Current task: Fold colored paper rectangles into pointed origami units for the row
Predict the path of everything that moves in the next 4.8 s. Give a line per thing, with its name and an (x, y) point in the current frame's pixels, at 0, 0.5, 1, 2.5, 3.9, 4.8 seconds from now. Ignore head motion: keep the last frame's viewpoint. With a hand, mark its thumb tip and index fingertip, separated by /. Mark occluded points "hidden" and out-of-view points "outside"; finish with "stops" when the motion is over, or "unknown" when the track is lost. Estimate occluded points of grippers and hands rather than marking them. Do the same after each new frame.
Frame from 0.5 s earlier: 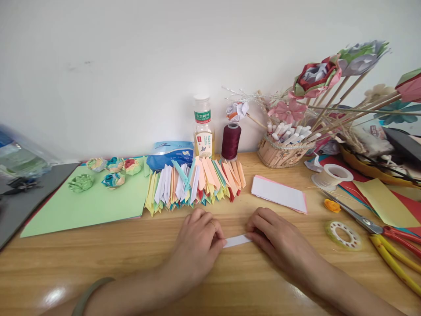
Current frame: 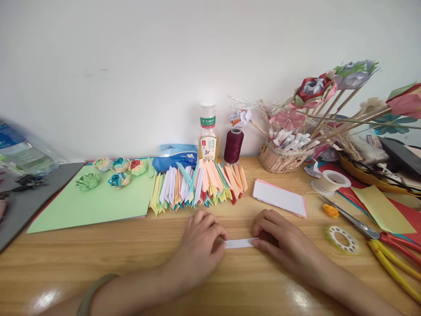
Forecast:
pale lavender folded paper strip: (239, 243) (238, 248) (243, 249) (249, 255) (186, 167) (186, 170)
pale lavender paper rectangle: (279, 198) (279, 198) (279, 198) (279, 198) (273, 195) (261, 219)
left hand: (220, 241)/(226, 242) (230, 247)/(229, 247) (240, 250)/(240, 259) (234, 254)/(228, 259) (188, 184)/(190, 175) (233, 255)/(255, 247)
right hand: (255, 235)/(256, 239) (251, 243)/(250, 247) (248, 250)/(241, 253) (282, 258)/(263, 256) (289, 209)/(284, 203) (279, 231)/(265, 224)

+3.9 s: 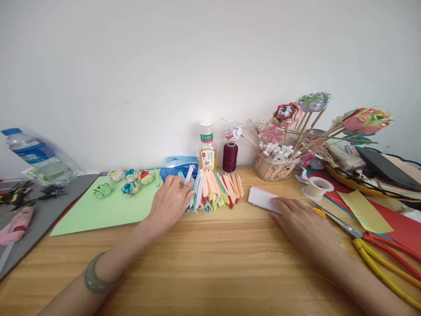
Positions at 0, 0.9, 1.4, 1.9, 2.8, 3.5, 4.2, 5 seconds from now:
pale lavender paper rectangle: (266, 200) (255, 220) (233, 240) (233, 239) (237, 242) (232, 239) (237, 241) (237, 239)
black smartphone: (388, 169) (388, 169) (382, 162) (392, 159) hidden (368, 162) stops
left hand: (191, 190)/(192, 182) (227, 247)/(246, 240) (235, 266)/(242, 250) (236, 268)/(243, 249) (233, 261)/(241, 245) (229, 253)/(228, 250) (220, 243)/(222, 249) (217, 235)/(219, 243)
right hand: (279, 212)/(276, 207) (267, 228)/(257, 224) (409, 148)/(403, 152) (410, 149)/outside unknown

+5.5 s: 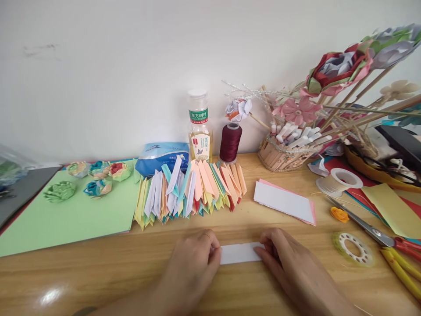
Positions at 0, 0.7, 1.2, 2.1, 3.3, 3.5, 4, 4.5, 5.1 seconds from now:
pale lavender paper rectangle: (239, 253) (244, 249) (239, 251) (240, 251) (231, 258) (236, 262) (250, 253) (250, 253) (246, 246)
left hand: (213, 248)/(216, 258) (235, 264)/(243, 249) (222, 280)/(227, 256) (219, 284)/(214, 284) (231, 283)/(241, 273) (229, 276)/(234, 280) (236, 285)/(235, 283) (233, 287)/(233, 289) (235, 294)/(237, 283)
right hand: (259, 244)/(266, 251) (269, 284)/(246, 263) (280, 280)/(251, 256) (262, 284)/(236, 263) (257, 300)/(256, 307) (272, 313)/outside (259, 277)/(249, 278) (252, 274)/(251, 284) (253, 262)/(255, 278)

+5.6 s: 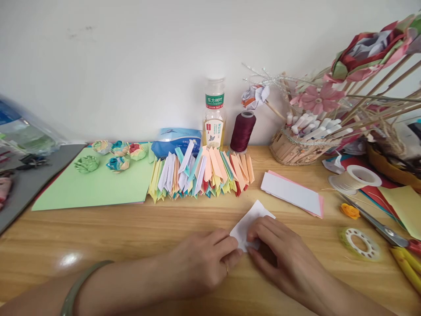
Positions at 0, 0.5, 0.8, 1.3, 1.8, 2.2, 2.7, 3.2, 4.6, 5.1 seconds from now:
pale lavender paper rectangle: (249, 226) (249, 243) (269, 269) (270, 273) (269, 275) (268, 275) (269, 275) (267, 268) (254, 233) (257, 236)
left hand: (238, 262)/(234, 259) (233, 251)/(235, 245) (235, 262)/(243, 252) (231, 251)/(244, 248) (233, 252)/(242, 246) (230, 252)/(244, 245) (233, 252)/(243, 246) (230, 244)/(243, 238) (244, 268)/(250, 260) (241, 256)/(245, 249)
right hand: (253, 243)/(249, 247) (251, 293)/(231, 260) (262, 235)/(254, 235) (259, 234)/(251, 235) (264, 245)/(250, 242) (265, 248)/(248, 243) (266, 251)/(252, 246) (287, 264)/(284, 279) (262, 246)/(264, 257) (275, 259)/(262, 267)

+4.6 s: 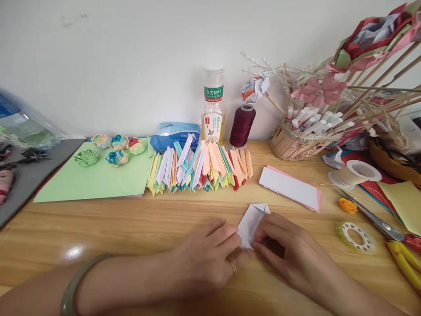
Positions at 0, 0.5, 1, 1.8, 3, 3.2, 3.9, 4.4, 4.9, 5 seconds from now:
pale lavender paper rectangle: (251, 226) (254, 228) (250, 232) (262, 253) (250, 238) (242, 225) (245, 226) (244, 224) stops
left hand: (241, 259)/(246, 251) (237, 247)/(242, 241) (235, 244)/(242, 235) (231, 235)/(246, 231) (227, 231)/(230, 229) (227, 231)/(225, 234) (229, 231)/(227, 236) (229, 226)/(229, 233) stops
right hand: (259, 238)/(261, 249) (271, 250)/(258, 258) (258, 253)/(249, 251) (262, 231)/(250, 229) (288, 228)/(276, 231) (274, 238)/(263, 234) (267, 232)/(265, 241) (264, 228)/(265, 238) stops

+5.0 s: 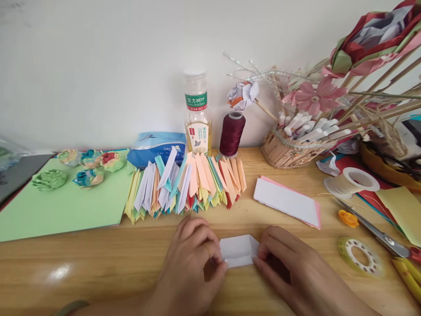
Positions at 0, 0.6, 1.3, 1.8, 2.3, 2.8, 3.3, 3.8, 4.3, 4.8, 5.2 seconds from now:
pale lavender paper rectangle: (238, 250) (237, 251) (235, 252) (239, 256) (241, 268) (245, 261) (243, 259) (242, 256) (240, 251) stops
left hand: (222, 253)/(220, 265) (220, 255)/(220, 264) (230, 263)/(245, 264) (219, 287)/(231, 272) (230, 264)/(235, 250) (238, 270)/(235, 267) (230, 270)/(231, 256) (224, 260)/(224, 268) (223, 255)/(223, 264) (220, 256)/(221, 265) (221, 254)/(234, 245)
right hand: (259, 254)/(262, 267) (255, 249)/(262, 263) (257, 249)/(261, 261) (269, 271)/(248, 261) outside (264, 265)/(251, 256) (267, 270)/(253, 257) (266, 259)/(261, 263) (262, 251)/(262, 261) (264, 246)/(265, 259) (264, 250)/(251, 249)

